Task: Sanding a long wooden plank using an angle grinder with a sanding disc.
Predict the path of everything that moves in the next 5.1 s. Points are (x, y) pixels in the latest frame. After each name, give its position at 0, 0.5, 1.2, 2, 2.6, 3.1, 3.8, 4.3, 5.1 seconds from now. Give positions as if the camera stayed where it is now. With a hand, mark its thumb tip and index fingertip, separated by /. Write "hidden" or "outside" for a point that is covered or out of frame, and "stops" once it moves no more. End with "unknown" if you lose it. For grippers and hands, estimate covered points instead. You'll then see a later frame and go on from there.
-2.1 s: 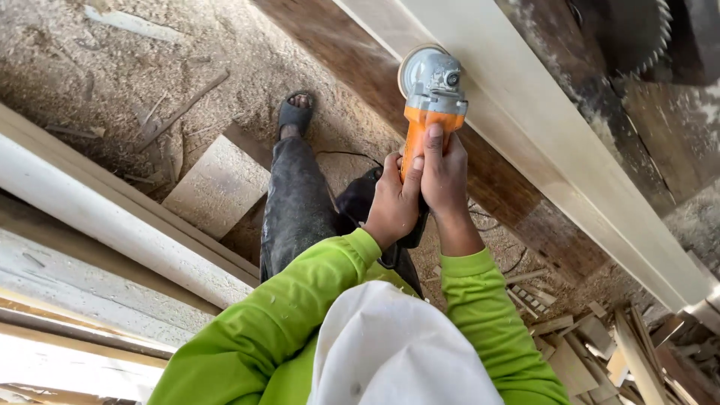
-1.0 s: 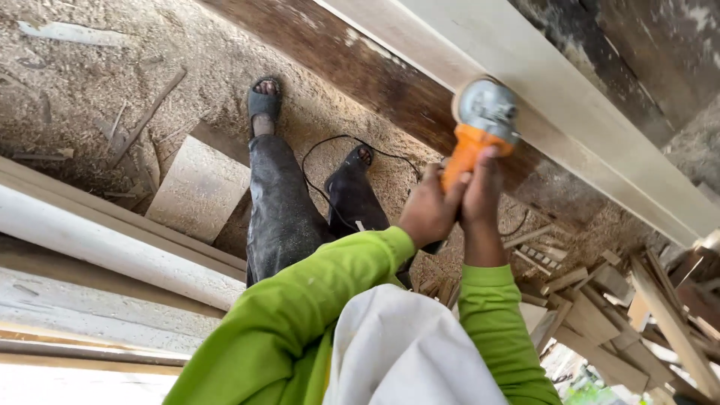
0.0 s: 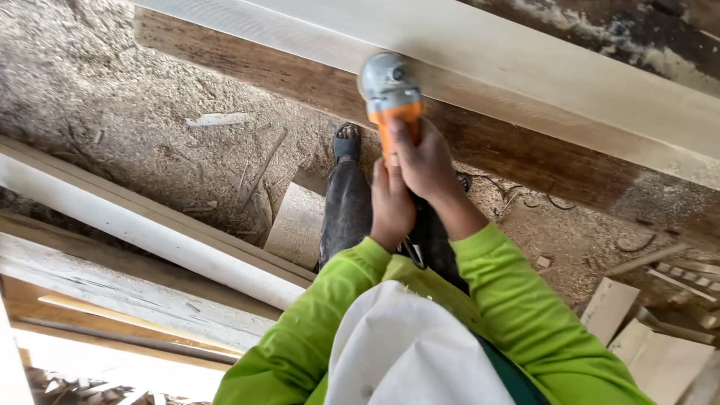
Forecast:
orange angle grinder: (397, 126) (611, 197) (459, 143) (377, 119) (693, 226) (617, 198) (539, 170) (596, 191) (694, 233)
left hand: (393, 157)/(401, 160) (612, 220)/(584, 215) (459, 172)/(449, 169) (375, 150)/(391, 148) (679, 248)/(649, 234) (605, 225)/(578, 217) (531, 201)/(511, 196) (592, 216)/(570, 210) (695, 259)/(655, 245)
right hand: (394, 123)/(394, 123) (631, 190)/(599, 187) (468, 135)/(450, 142) (371, 117)/(374, 117) outside/(684, 220) (642, 201)/(603, 191) (555, 171)/(530, 162) (617, 191)/(585, 190) outside/(682, 221)

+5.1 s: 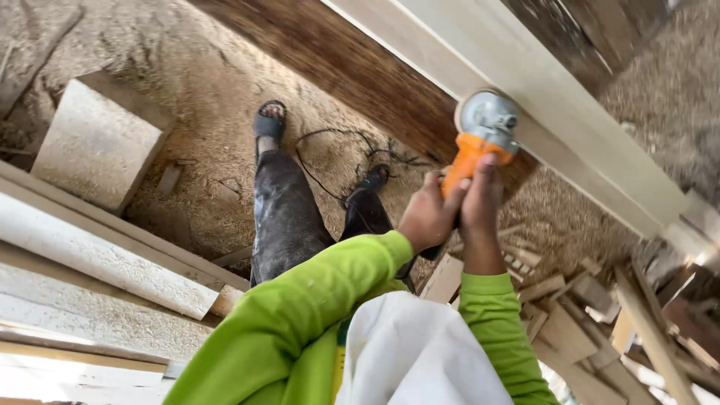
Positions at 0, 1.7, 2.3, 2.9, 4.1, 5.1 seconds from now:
orange angle grinder: (472, 160) (569, 281) (628, 266) (622, 252) (630, 246) (624, 245)
left hand: (465, 183)/(443, 177) (543, 310)/(532, 293) (530, 264)/(515, 259) (542, 256)/(530, 254) (586, 231)/(573, 230) (619, 148)/(610, 126)
right hand: (495, 159)/(468, 151) (592, 278)/(574, 261) (638, 262)/(628, 256) (637, 250)/(625, 242) (642, 243)/(634, 237) (632, 240)/(625, 235)

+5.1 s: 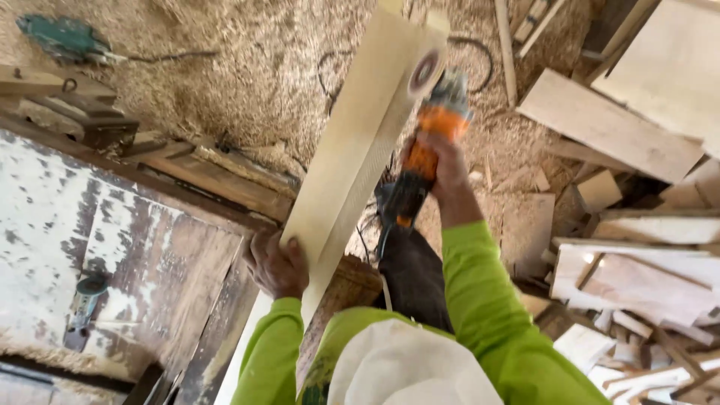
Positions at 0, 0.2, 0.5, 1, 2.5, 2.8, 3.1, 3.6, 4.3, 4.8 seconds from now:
orange angle grinder: (431, 141) (445, 114) (439, 109) (448, 112) (406, 168) (371, 255) (432, 347) outside (436, 131) (413, 148)
left hand: (295, 237)/(280, 230) (296, 237)/(281, 233) (295, 238)/(283, 234) (295, 239)/(282, 232) (293, 240)/(279, 234) (292, 238)/(279, 233) (346, 310)/(330, 292) outside (277, 300)/(254, 279) (271, 294)/(259, 276)
right hand: (421, 142)/(420, 126) (438, 101)/(432, 95) (428, 102)/(426, 99) (435, 103)/(433, 96) (394, 161)/(395, 159) (366, 249)/(363, 244) (425, 340)/(421, 325) outside/(474, 386) (429, 119)/(426, 115) (401, 140)/(403, 135)

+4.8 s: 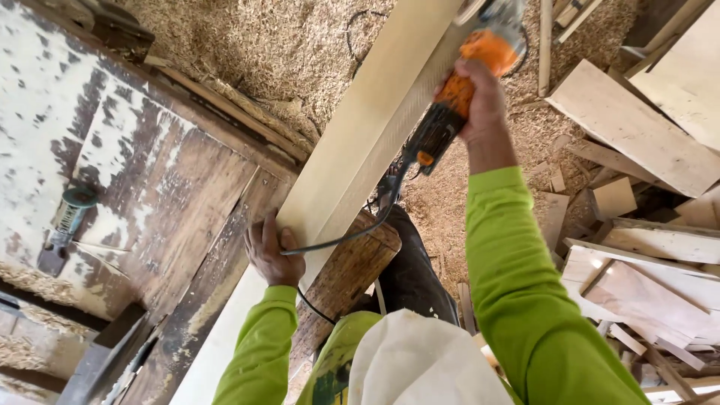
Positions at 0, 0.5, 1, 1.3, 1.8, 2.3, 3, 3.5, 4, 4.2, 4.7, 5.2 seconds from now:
orange angle grinder: (467, 79) (360, 245) (330, 343) (374, 240) (420, 148) (365, 225) (417, 157) (354, 246) (281, 379) (299, 362) (376, 223) (343, 265)
left hand: (286, 227)/(274, 207) (279, 281)/(263, 252) outside (230, 288)/(225, 286) (235, 281)/(232, 285) (235, 281)/(234, 286) (234, 286)/(234, 287) (238, 282)/(237, 289) (204, 301)/(215, 294) (195, 337)/(202, 329) (193, 335)/(204, 337) (195, 332)/(206, 324)
right hand: (457, 65)/(456, 64) (351, 236)/(354, 232) (317, 341)/(319, 323) (370, 229)/(363, 221) (463, 131)/(417, 117) (398, 210)/(368, 191) (454, 138)/(423, 123) (384, 235)/(358, 213) (304, 368)/(276, 354) (325, 355)/(294, 335) (414, 218)/(375, 193) (371, 256)/(339, 240)

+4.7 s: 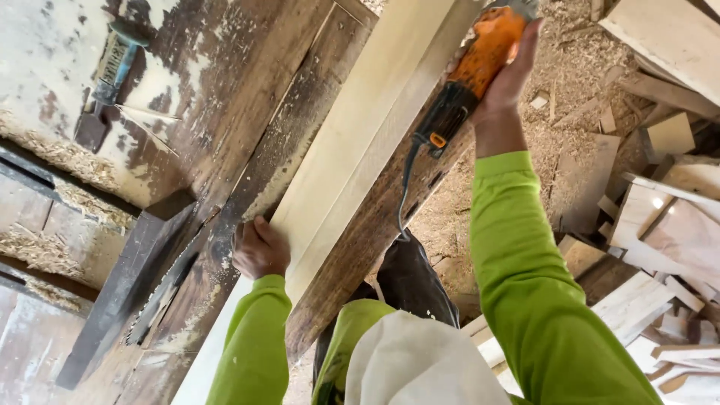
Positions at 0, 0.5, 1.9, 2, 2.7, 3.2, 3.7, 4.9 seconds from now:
orange angle grinder: (481, 58) (439, 116) (442, 118) (444, 114) (329, 277) (273, 377) (386, 227) (253, 396)
left hand: (256, 217)/(264, 229) (256, 217)/(263, 221) (442, 177)/(410, 112) (446, 174)/(416, 110) (328, 336)/(301, 281) outside/(248, 382) (381, 283)/(352, 222) outside/(228, 402)
right hand: (545, 24)/(480, 23) (486, 82)/(433, 87) (492, 97)/(447, 85) (492, 94)/(440, 81) (366, 261)/(334, 238) (304, 353)/(271, 348) (424, 221)/(395, 188) (285, 380)/(259, 357)

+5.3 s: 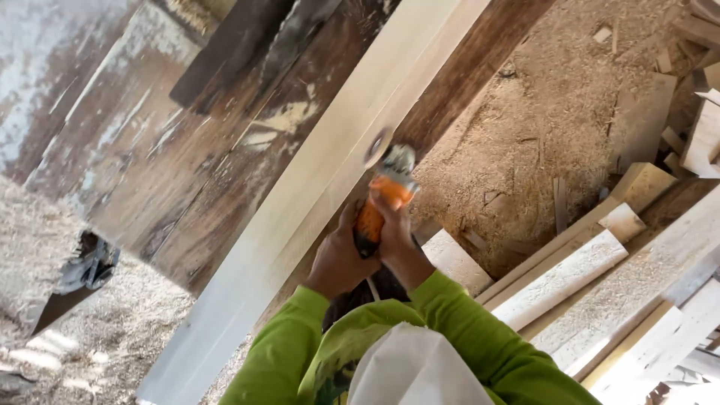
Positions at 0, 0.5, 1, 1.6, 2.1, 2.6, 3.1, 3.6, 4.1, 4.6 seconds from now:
orange angle grinder: (380, 205) (483, 45) (426, 107) (292, 294) (353, 228) (398, 148) (329, 235) (234, 377) (338, 244) (350, 208)
left hand: (375, 256)/(353, 196) (483, 99)/(456, 37) (426, 154)/(399, 96) (283, 349)/(261, 298) (342, 280)/(321, 223) (394, 199)/(370, 142) (325, 287)/(301, 231) outside/(202, 383) (332, 293)/(307, 238) (349, 259)/(325, 205)
right hand: (383, 190)/(370, 187) (475, 42)/(468, 39) (421, 98)/(417, 94) (292, 280)/(295, 270) (348, 223)/(344, 208) (394, 139)/(389, 135) (327, 225)/(327, 220) (237, 359)/(243, 344) (336, 234)/(335, 219) (345, 200)/(343, 192)

